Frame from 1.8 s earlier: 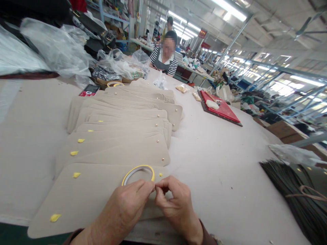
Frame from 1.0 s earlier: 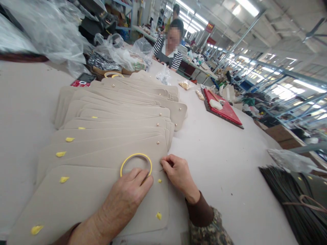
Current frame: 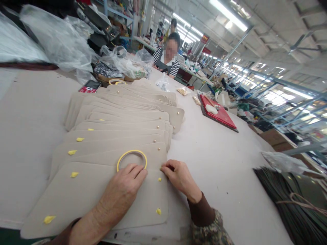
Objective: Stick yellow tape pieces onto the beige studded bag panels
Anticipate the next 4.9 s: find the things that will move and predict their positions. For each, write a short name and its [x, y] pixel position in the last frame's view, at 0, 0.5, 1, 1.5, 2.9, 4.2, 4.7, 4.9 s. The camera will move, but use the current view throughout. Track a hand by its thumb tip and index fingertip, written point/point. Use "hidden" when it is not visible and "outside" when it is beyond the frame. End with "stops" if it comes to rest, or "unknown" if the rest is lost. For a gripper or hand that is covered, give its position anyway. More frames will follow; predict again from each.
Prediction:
yellow tape roll: [132, 164] [134, 170] [134, 172] [132, 160] [135, 166] [132, 163] [132, 159] [132, 159]
yellow tape piece: hidden hidden [148, 179] [166, 163] [161, 169] hidden [165, 177] [165, 177]
yellow tape piece: hidden hidden hidden hidden hidden [148, 169] [159, 158] [155, 157]
left hand: [140, 175]/[145, 177] [143, 183]/[149, 169] [144, 183]/[149, 183] [140, 172]/[144, 175] [142, 182]/[147, 183] [143, 173]/[145, 177] [140, 171]/[144, 173] [140, 174]/[144, 174]
right hand: [162, 168]/[161, 172] [157, 179]/[153, 173] [153, 183]/[147, 187] [167, 162]/[166, 166] [162, 170]/[159, 172] [154, 172]/[149, 177] [160, 158]/[159, 162] [158, 158]/[155, 161]

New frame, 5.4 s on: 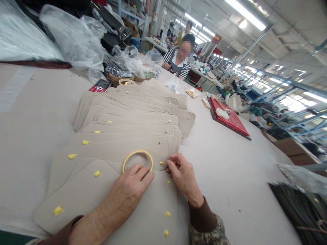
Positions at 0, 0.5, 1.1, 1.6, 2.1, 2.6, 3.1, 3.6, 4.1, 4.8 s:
yellow tape roll: [137, 165] [137, 162] [140, 166] [141, 167] [140, 170] [139, 175] [143, 162] [143, 160] [134, 147] [137, 146]
beige studded bag panel: [111, 208] [111, 208] [111, 208] [111, 208] [111, 217] [99, 221] [107, 208] [114, 204] [109, 194] [124, 193]
beige studded bag panel: hidden hidden hidden hidden hidden [109, 175] [115, 165] [118, 162] [104, 152] hidden
yellow tape piece: [161, 163] [159, 162] [169, 179] [169, 179] [169, 179] [169, 179] [169, 179] [169, 179] [169, 179] hidden
yellow tape piece: hidden hidden hidden [156, 177] [175, 173] [175, 174] [175, 174] [177, 172] [173, 169] [171, 174]
left hand: [146, 178]/[150, 179] [147, 174]/[149, 177] [150, 180]/[157, 172] [151, 182]/[155, 180] [151, 192]/[151, 190] [151, 192]/[152, 190] [154, 176]/[157, 170] [157, 172]/[158, 166] [148, 157]/[149, 152] [148, 156]/[152, 154]
right hand: [169, 162]/[168, 160] [161, 163]/[159, 164] [168, 173]/[163, 169] [161, 180]/[155, 183] [176, 172]/[174, 174] [178, 177]/[174, 177] [177, 178]/[173, 178] [178, 173]/[175, 175] [175, 171]/[172, 173] [171, 177]/[171, 176]

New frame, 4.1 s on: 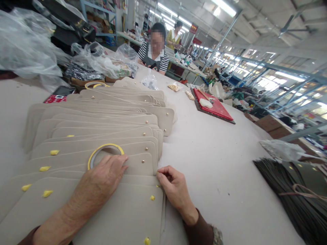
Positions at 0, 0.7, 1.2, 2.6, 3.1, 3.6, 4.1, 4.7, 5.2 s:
yellow tape roll: [106, 160] [109, 158] [106, 157] [113, 158] stops
beige studded bag panel: [84, 219] [103, 214] [100, 216] stops
yellow tape piece: [157, 173] [156, 178] [167, 177] [157, 169] [147, 168] stops
left hand: [125, 167]/[127, 161] [124, 167]/[129, 163] [122, 164]/[127, 160] [127, 168]/[132, 166] stops
right hand: [160, 174]/[157, 176] [156, 181]/[157, 179] [166, 181]/[165, 180] [158, 171]/[156, 171] [148, 168]/[146, 175] [146, 167]/[145, 174] [152, 163]/[151, 167] [147, 166]/[147, 173] [147, 166]/[148, 174]

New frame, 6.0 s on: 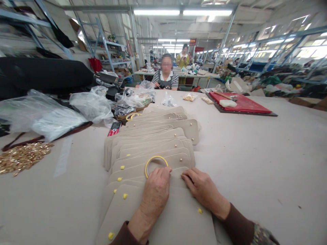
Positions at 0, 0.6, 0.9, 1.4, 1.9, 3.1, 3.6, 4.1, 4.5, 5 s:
yellow tape roll: [157, 169] [156, 167] [160, 168] [157, 166] [164, 170] [167, 186] [171, 187] [164, 181] stops
beige studded bag panel: [157, 216] [157, 216] [157, 216] [157, 216] [159, 216] [160, 228] stops
yellow tape piece: hidden hidden hidden hidden hidden [181, 193] [190, 183] [190, 185] [189, 185] [191, 190]
left hand: [168, 174]/[171, 172] [167, 173]/[170, 169] [170, 176]/[173, 174] [167, 174]/[170, 171] [174, 179]/[179, 178] [179, 198]/[183, 182] [183, 200]/[189, 205] [174, 195]/[178, 196] [174, 195]/[178, 196] [173, 190]/[176, 194]
right hand: [184, 175]/[183, 179] [186, 171]/[184, 171] [191, 172]/[185, 169] [205, 221]/[201, 224] [202, 193]/[198, 189] [188, 196]/[184, 201] [191, 183]/[193, 188] [193, 186]/[193, 192] [192, 184]/[190, 181] [191, 185]/[190, 188]

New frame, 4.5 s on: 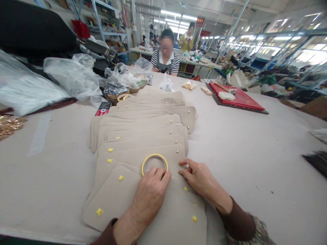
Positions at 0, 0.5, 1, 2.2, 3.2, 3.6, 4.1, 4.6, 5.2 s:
yellow tape roll: [155, 167] [154, 166] [158, 169] [156, 161] [152, 161] [155, 162] [156, 166] [157, 156] [152, 157]
yellow tape piece: [179, 171] [183, 177] [188, 185] [188, 185] [188, 185] [188, 185] [188, 185] [188, 185] hidden
yellow tape piece: hidden hidden hidden [179, 157] [175, 155] [187, 195] stops
yellow tape piece: hidden hidden hidden hidden hidden hidden [167, 170] [183, 150] [179, 161]
left hand: [164, 180]/[167, 181] [163, 176]/[166, 179] [169, 178]/[174, 161] [166, 174]/[167, 175] [162, 170]/[166, 169] [164, 169]/[168, 160] [166, 175]/[169, 168] [169, 162]/[169, 165] [163, 164]/[164, 168]
right hand: [183, 171]/[180, 168] [182, 171]/[180, 175] [183, 172]/[178, 169] [181, 159]/[179, 162] [177, 157]/[178, 158] [182, 162]/[179, 163] [174, 172]/[170, 177] [183, 153]/[181, 155] [181, 160]/[181, 165]

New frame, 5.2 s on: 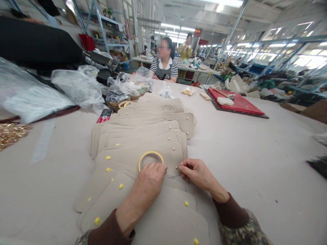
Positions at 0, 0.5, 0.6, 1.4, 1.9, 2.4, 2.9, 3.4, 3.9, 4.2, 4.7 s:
yellow tape piece: [178, 167] [176, 168] [175, 181] [175, 181] [175, 181] [175, 181] [175, 181] [175, 181] hidden hidden hidden
yellow tape piece: hidden hidden hidden hidden [168, 171] [177, 162] [172, 160] [173, 160] [173, 164] [174, 166] [174, 171]
left hand: [162, 171]/[164, 175] [163, 172]/[164, 176] [163, 172]/[164, 175] [163, 172]/[167, 161] [168, 175]/[171, 167] [165, 174]/[167, 179] [162, 175]/[163, 177] [160, 174]/[162, 177] [160, 169]/[164, 168] [165, 173]/[168, 159] [162, 170]/[162, 160]
right hand: [180, 167]/[180, 171] [178, 167]/[178, 164] [181, 165]/[181, 167] [177, 177]/[178, 184] [174, 173]/[169, 178] [177, 163]/[176, 166] [175, 161]/[172, 164] [176, 163]/[174, 165] [175, 171]/[174, 176] [174, 169]/[170, 163] [177, 167]/[173, 163]

